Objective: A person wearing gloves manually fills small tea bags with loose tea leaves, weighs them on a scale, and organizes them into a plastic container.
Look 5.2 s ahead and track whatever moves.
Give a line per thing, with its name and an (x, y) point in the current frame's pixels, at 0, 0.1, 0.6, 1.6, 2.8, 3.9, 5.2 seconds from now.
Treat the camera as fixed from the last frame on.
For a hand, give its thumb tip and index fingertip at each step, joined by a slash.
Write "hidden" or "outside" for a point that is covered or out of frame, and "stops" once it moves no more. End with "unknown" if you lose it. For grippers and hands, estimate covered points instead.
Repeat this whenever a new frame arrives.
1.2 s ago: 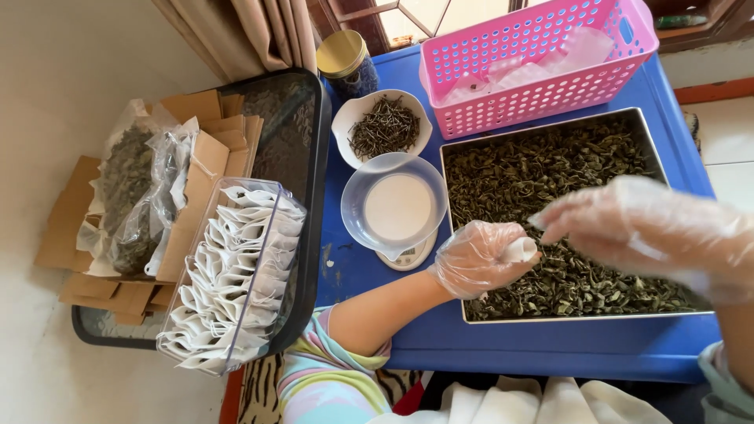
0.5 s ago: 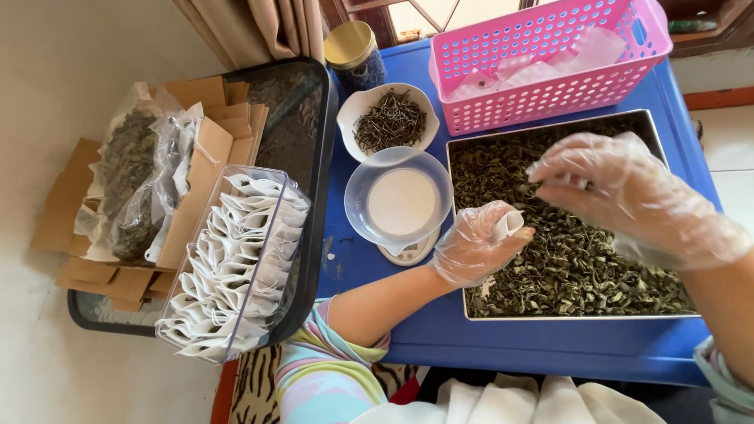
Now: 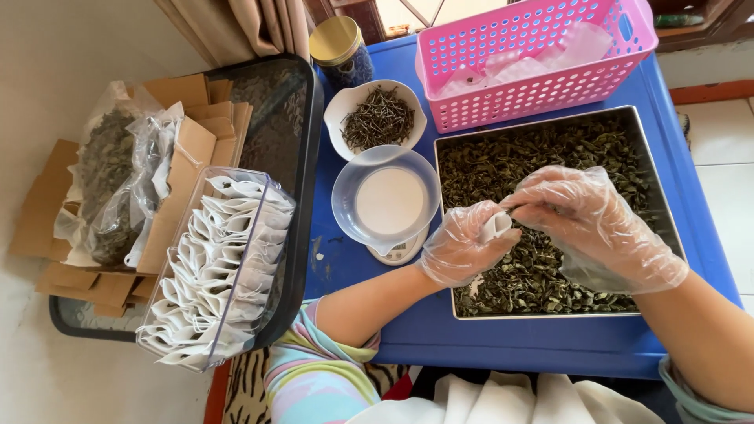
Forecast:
left hand: (519, 231)/(498, 239) (520, 231)/(508, 233) (523, 229)/(507, 231) (515, 234)/(508, 234) (519, 234)/(515, 230) (518, 235)/(524, 219) (511, 237)/(510, 212)
right hand: (517, 216)/(502, 207) (516, 216)/(500, 209) (519, 218)/(501, 204) (526, 235)/(532, 231) (525, 228)/(513, 224) (521, 223)/(514, 218) (523, 229)/(504, 225)

